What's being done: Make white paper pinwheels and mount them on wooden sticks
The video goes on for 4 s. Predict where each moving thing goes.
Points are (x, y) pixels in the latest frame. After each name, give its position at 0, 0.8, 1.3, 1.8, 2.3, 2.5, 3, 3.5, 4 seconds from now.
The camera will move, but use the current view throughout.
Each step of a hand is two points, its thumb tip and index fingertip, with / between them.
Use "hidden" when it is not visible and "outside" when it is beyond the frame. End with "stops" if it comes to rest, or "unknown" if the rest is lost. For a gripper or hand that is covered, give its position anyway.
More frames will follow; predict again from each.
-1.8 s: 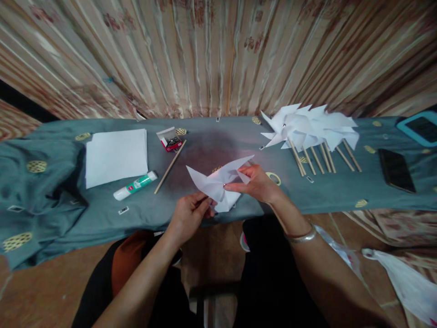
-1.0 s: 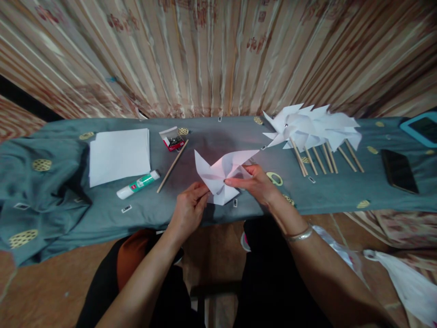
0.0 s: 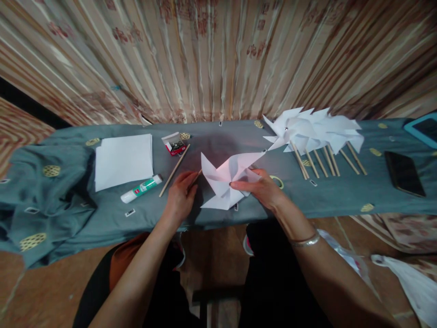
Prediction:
white paper pinwheel: (228, 182) (220, 179) (219, 175) (217, 172) stops
wooden stick: (197, 176) (180, 197) stops
small metal thumbtack: (229, 184) (220, 182) (220, 176) (217, 172) (219, 174) (220, 176) hidden hidden hidden
left hand: (196, 184)/(199, 174) (222, 182)/(220, 177) (221, 176)/(218, 172) (219, 174)/(217, 170) (221, 176)/(218, 173) (221, 176)/(219, 173) (222, 177)/(220, 173) (220, 178)/(220, 174) (219, 178)/(219, 178)
right hand: (230, 186)/(232, 181) (221, 185)/(223, 180) (226, 176)/(230, 166) (226, 178)/(220, 176) (223, 177)/(220, 176) (224, 177)/(221, 177) (224, 178)/(221, 176) (223, 179)/(220, 176) (222, 177)/(217, 176)

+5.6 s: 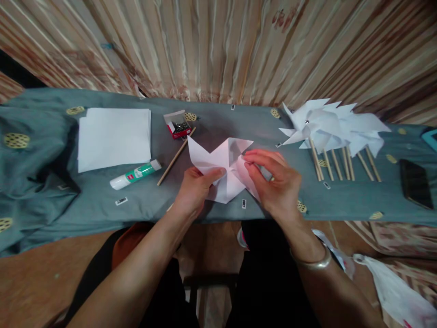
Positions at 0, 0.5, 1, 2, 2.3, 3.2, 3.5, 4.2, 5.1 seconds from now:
white paper pinwheel: (227, 169) (224, 170) (221, 169) (225, 168) (230, 169) (208, 150) (203, 148) (213, 155) (225, 160)
small metal thumbtack: hidden hidden hidden hidden hidden (250, 173) (250, 173) hidden (229, 166)
left hand: (231, 171)/(225, 165) (232, 171)/(228, 167) (229, 173)/(227, 169) (226, 170)/(220, 161) (234, 173)/(225, 164) (211, 153)/(205, 148) (207, 152)/(200, 146) (215, 157)/(209, 154) (231, 166)/(226, 161)
right hand: (250, 165)/(242, 160) (240, 177)/(227, 169) (235, 178)/(229, 170) (252, 170)/(261, 140) (244, 166)/(240, 152) (278, 159)/(272, 156) (254, 173)/(246, 170) (255, 173)/(252, 174) (234, 170)/(231, 168)

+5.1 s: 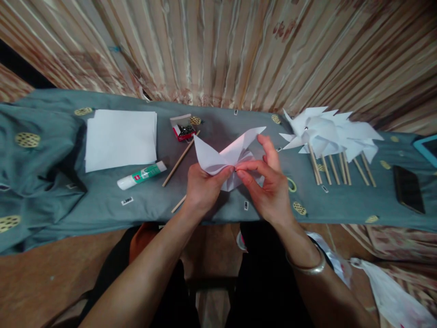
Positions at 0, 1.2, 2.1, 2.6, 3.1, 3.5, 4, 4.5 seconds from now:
right hand: (239, 172)/(236, 170) (239, 172)/(239, 173) (239, 176)/(255, 142) (240, 177)/(250, 146) (237, 175)/(249, 147) (236, 173)/(249, 147) (236, 172)/(247, 148) (235, 173)/(245, 151)

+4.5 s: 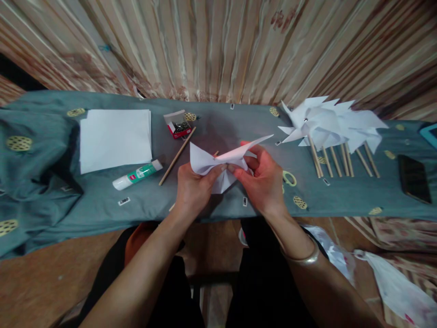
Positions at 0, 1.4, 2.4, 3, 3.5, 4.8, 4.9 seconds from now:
white paper pinwheel: (226, 163) (225, 170) (265, 212) (270, 227) (264, 225) (261, 232) (259, 235)
wooden stick: (172, 208) (172, 208) (235, 173) (250, 191) (250, 192) (246, 199) (243, 198)
left hand: (227, 164)/(222, 164) (230, 175)/(223, 168) (239, 180)/(232, 177) (246, 210)/(247, 199) (245, 212)/(246, 203) (242, 206)/(244, 207) (241, 204)/(242, 205)
right hand: (230, 170)/(240, 146) (227, 173)/(235, 157) (282, 212)/(286, 196) (288, 213)/(302, 199) (293, 215)/(317, 186) (280, 228)/(277, 208) (274, 233)/(269, 212)

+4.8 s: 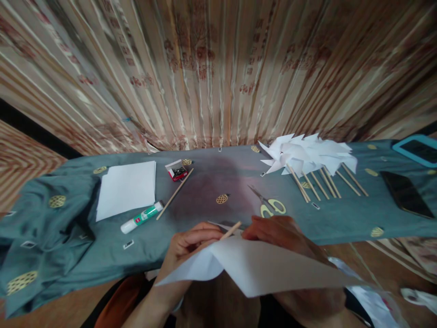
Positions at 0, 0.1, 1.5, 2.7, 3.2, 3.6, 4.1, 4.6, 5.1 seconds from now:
white paper pinwheel: (236, 261) (235, 265) (231, 259) (230, 224) (223, 237) (216, 242) (215, 241) (215, 238) (213, 242)
wooden stick: (229, 233) (227, 232) (233, 231) hidden hidden outside (203, 324) stops
left hand: (221, 239)/(225, 240) (220, 238)/(224, 239) (221, 248)/(225, 242) (213, 239)/(207, 267) (216, 258)/(214, 275) (215, 266)/(217, 275) (214, 267)/(218, 268) stops
right hand: (249, 257)/(243, 239) (246, 262)/(241, 243) (246, 257)/(239, 236) (235, 226)/(235, 218) (226, 247)/(224, 234) (219, 244)/(213, 238) (219, 242)/(217, 238) (219, 241)/(217, 237) (215, 247)/(215, 239)

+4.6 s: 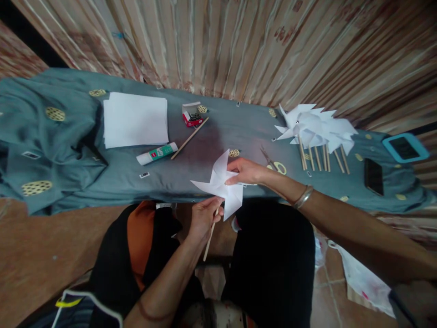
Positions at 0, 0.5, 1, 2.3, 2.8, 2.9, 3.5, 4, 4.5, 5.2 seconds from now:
white paper pinwheel: (223, 183) (223, 185) hidden (223, 185) (227, 173) (228, 170) (238, 162) (248, 148) (236, 178) (229, 181)
wooden stick: (211, 232) (210, 234) (213, 234) (212, 229) (214, 217) (214, 215) (219, 200) (231, 173) (229, 221) (227, 223)
left hand: (226, 199)/(225, 201) (226, 199)/(224, 202) (227, 202)/(226, 202) (222, 209)/(222, 208) (225, 203)/(223, 200) (226, 201)/(223, 197) (229, 195)/(226, 190) (238, 178)/(233, 175) (239, 213)/(236, 211) (235, 214)/(231, 212)

